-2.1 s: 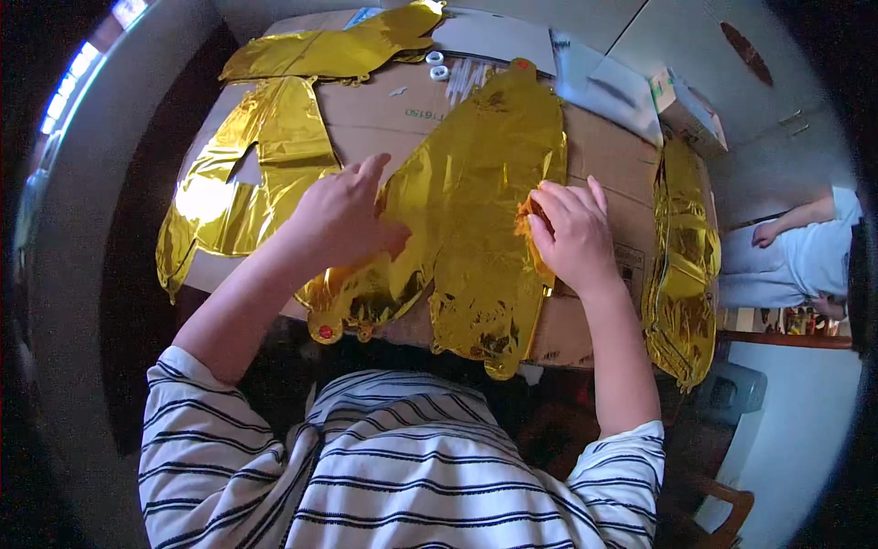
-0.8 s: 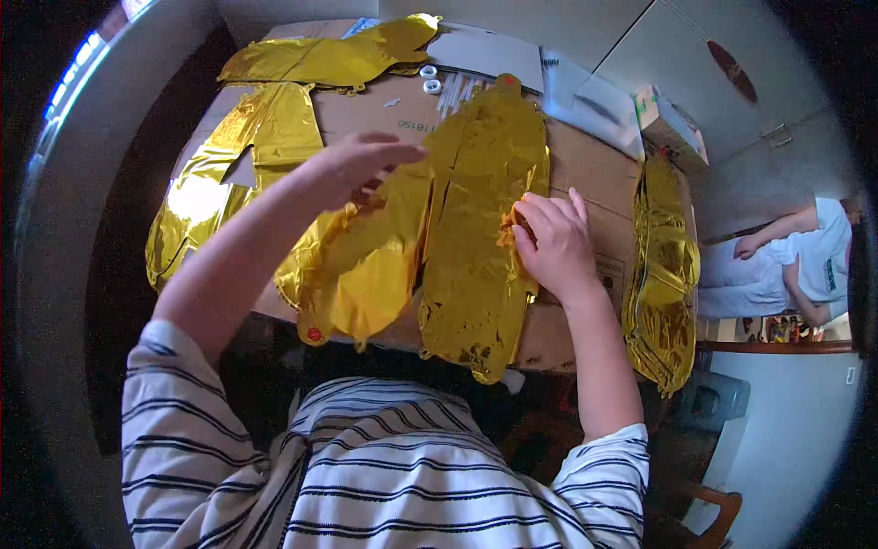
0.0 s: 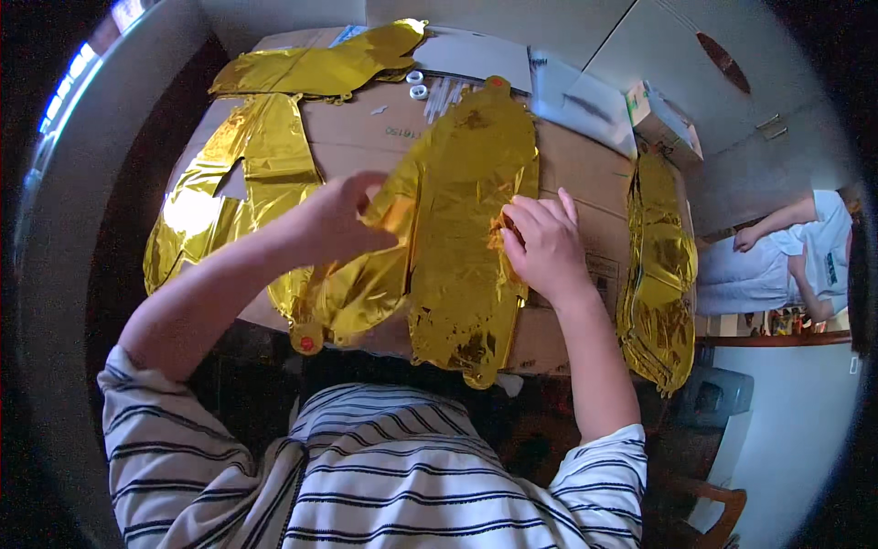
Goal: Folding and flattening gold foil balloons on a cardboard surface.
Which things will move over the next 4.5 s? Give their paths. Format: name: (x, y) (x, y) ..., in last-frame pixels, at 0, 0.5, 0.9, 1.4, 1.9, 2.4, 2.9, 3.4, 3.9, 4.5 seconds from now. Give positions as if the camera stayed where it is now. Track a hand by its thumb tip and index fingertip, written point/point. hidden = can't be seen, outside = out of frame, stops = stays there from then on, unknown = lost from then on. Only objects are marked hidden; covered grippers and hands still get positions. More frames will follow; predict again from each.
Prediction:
gold foil letter A balloon: (453, 236) (476, 233) (476, 229) stops
left hand: (396, 237)/(384, 184) (429, 248)/(449, 208) (438, 250)/(453, 204) (436, 251)/(454, 199) (435, 250)/(448, 200) (429, 209)/(449, 173) (442, 191)/(456, 156) (441, 191)/(456, 156) (444, 188)/(457, 154) (443, 185)/(451, 147)
right hand: (508, 232)/(511, 210) (507, 230)/(510, 207) (508, 229)/(510, 208) (510, 228)/(512, 208) (468, 261)/(467, 236) (448, 272)/(444, 255) (449, 273)/(445, 251) (451, 275)/(448, 250) (432, 256)/(433, 222) (430, 255)/(429, 222)

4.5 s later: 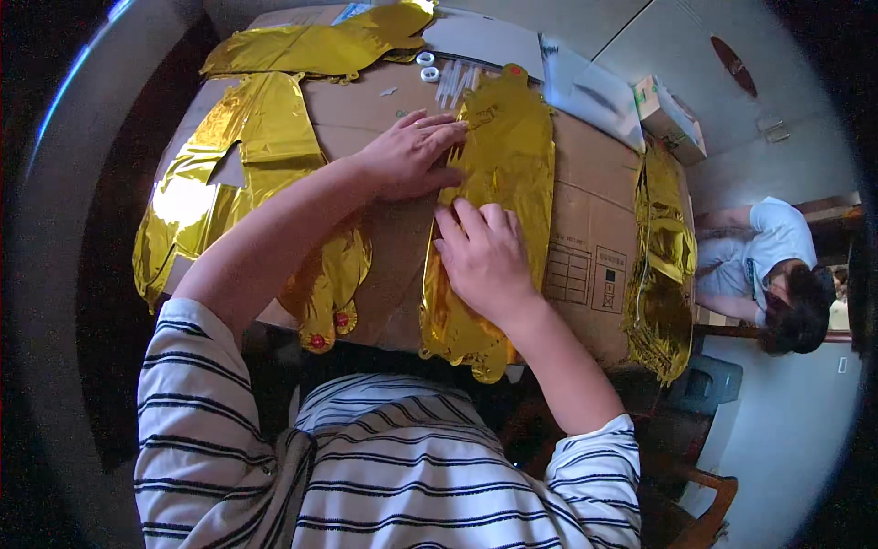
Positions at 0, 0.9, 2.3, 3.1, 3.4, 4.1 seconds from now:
gold foil letter A balloon: (491, 215) (491, 215) (492, 211) (499, 221) (493, 225) (502, 234)
left hand: (455, 173)/(464, 133) (431, 155)/(451, 117) (442, 164)/(457, 129) (446, 219)/(452, 207) (445, 219)/(450, 204) (449, 231)/(458, 213)
right hand: (443, 245)/(443, 211) (437, 244)/(438, 213) (438, 315)/(428, 285) (439, 309)/(433, 271) (566, 246)/(564, 241) (545, 270)/(549, 283)

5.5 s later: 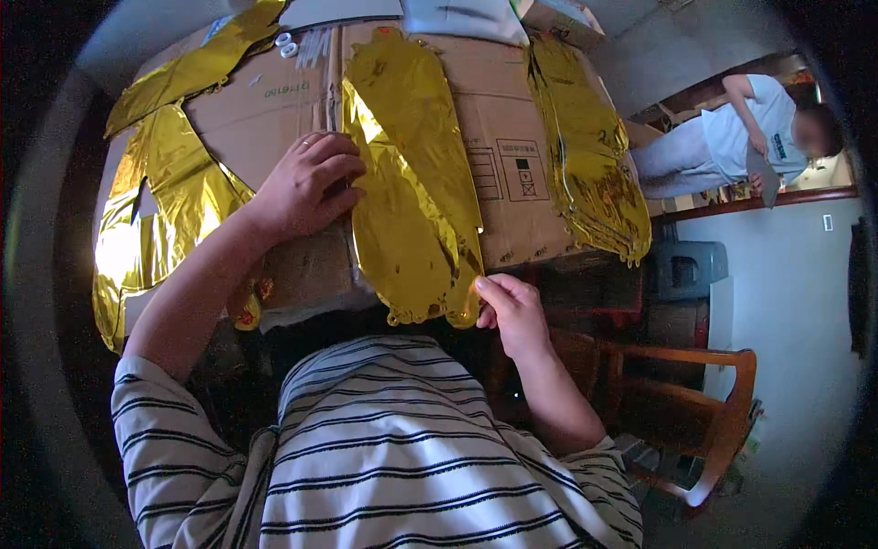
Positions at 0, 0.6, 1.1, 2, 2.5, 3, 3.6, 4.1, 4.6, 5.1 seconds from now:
left hand: (355, 190)/(359, 166) (353, 194)/(361, 166) (358, 193)/(359, 165) (356, 189)/(362, 166) (443, 151)/(447, 132) (449, 137)/(447, 112) stops
right hand: (477, 279)/(471, 289) (476, 277)/(469, 287) (477, 277)/(469, 286) (469, 205)/(466, 178) (467, 209)/(465, 184) (467, 212)/(464, 184) (474, 225)/(466, 197) (487, 253)/(476, 232) (485, 253)/(480, 237) (463, 214)/(460, 186)

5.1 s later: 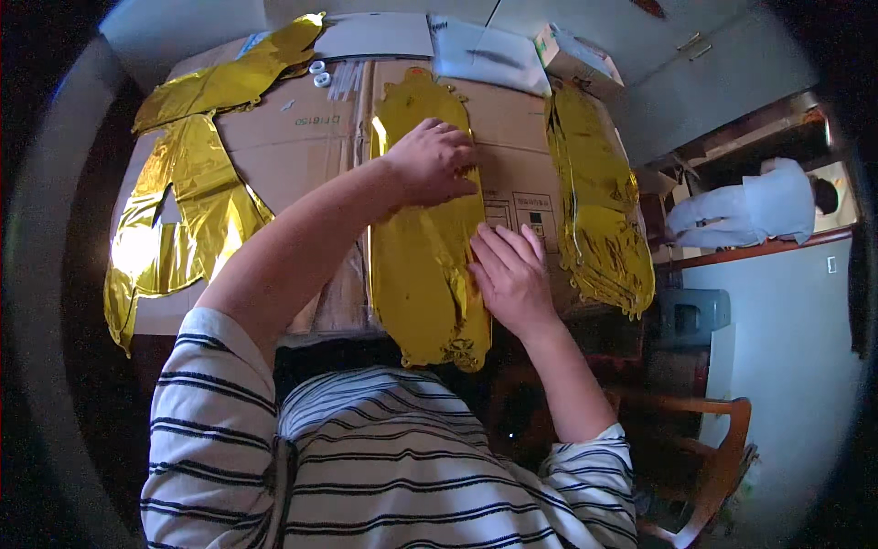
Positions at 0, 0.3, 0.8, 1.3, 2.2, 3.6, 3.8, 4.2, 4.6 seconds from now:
left hand: (471, 190)/(470, 160) (473, 175)/(467, 144) (372, 211)/(378, 174) (382, 226)/(388, 166) (382, 178)/(383, 128) (235, 217)/(230, 201) (215, 257)/(213, 249) (236, 337)/(240, 308) outside
right hand: (476, 264)/(476, 237) (480, 265)/(478, 240) (476, 262)/(477, 240) (455, 227)/(454, 208) (432, 254)/(429, 220) (437, 246)/(435, 215) (438, 238)/(434, 210) (454, 232)/(453, 204) (278, 282)/(254, 262)

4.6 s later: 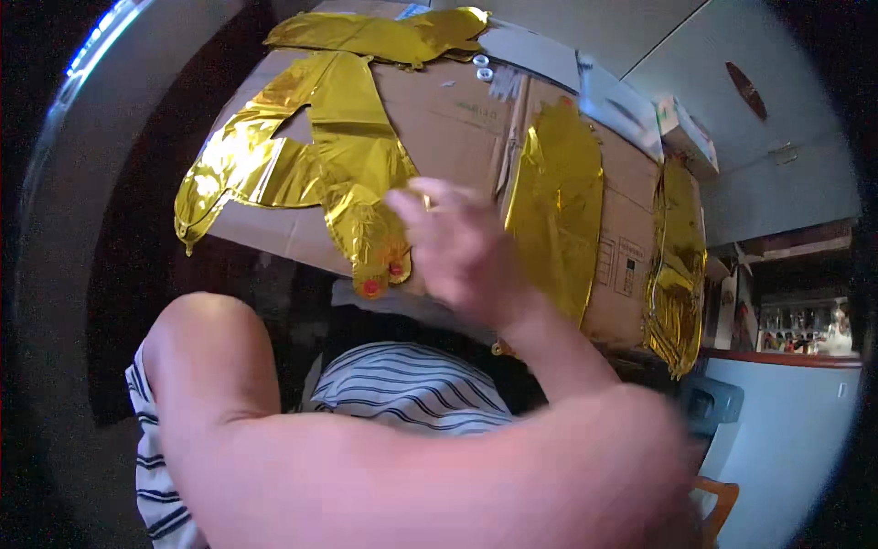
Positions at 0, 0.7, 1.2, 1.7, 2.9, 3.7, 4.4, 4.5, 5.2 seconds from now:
gold foil letter A balloon: (556, 222) (556, 222) (556, 222) (547, 218) (542, 221) (546, 225) (548, 223) (550, 224) (546, 239)
left hand: (436, 539)/outside (363, 476)/(396, 504) (498, 201)/(513, 191) (512, 173)/(519, 167) (509, 178)/(513, 154) (506, 171)/(512, 146) (512, 153)/(510, 127) (514, 155)/(514, 131) (488, 281)/(502, 251)
right hand: (414, 237)/(398, 211) (394, 234)/(387, 217) (567, 267)/(569, 255) (489, 273)/(500, 234) (488, 293)/(492, 253) (479, 321)/(485, 285) (504, 296)/(511, 263) (517, 290)/(521, 258) (583, 296)/(586, 269)

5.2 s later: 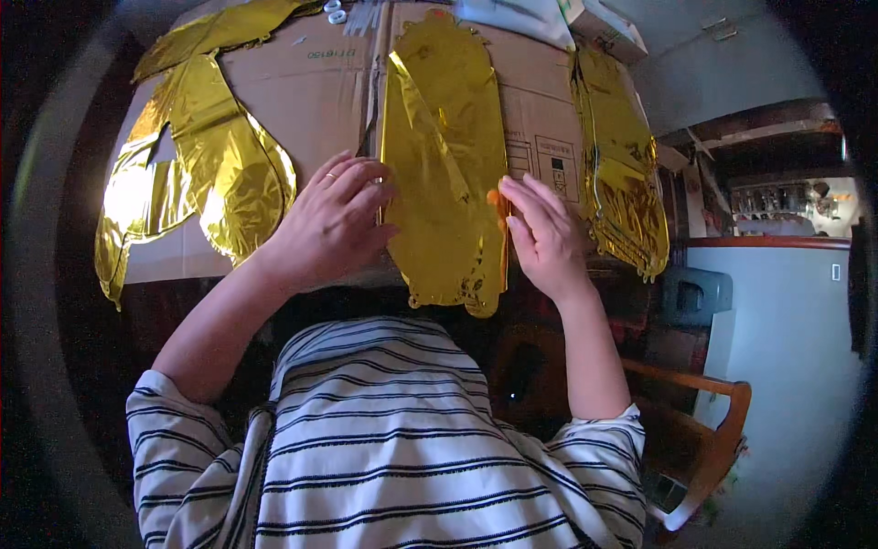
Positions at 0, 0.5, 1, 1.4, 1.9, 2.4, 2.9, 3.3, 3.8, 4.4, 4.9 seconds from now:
gold foil letter A balloon: (444, 162) (444, 166) (453, 173) (461, 180) (467, 199) (486, 208) (585, 104) (486, 131) (484, 109) (466, 123) (464, 129)
left hand: (388, 228)/(392, 189) (381, 242)/(393, 205) (396, 302)/(408, 251) (418, 287)/(431, 244) (417, 279)/(447, 245) (442, 244)/(446, 241) outside/(570, 29) (462, 4)/(474, 39) outside (408, 85)/(411, 54) (416, 169)/(420, 110)
right hand: (513, 218)/(507, 185) (520, 236)/(504, 208) (550, 256)/(551, 255) (512, 270)/(485, 257) (494, 286)/(481, 276) (527, 285)/(521, 281) (645, 198)/(647, 197) (462, 224)/(465, 226) (441, 224)/(442, 231) (424, 227)/(470, 219) (510, 176)/(514, 147)

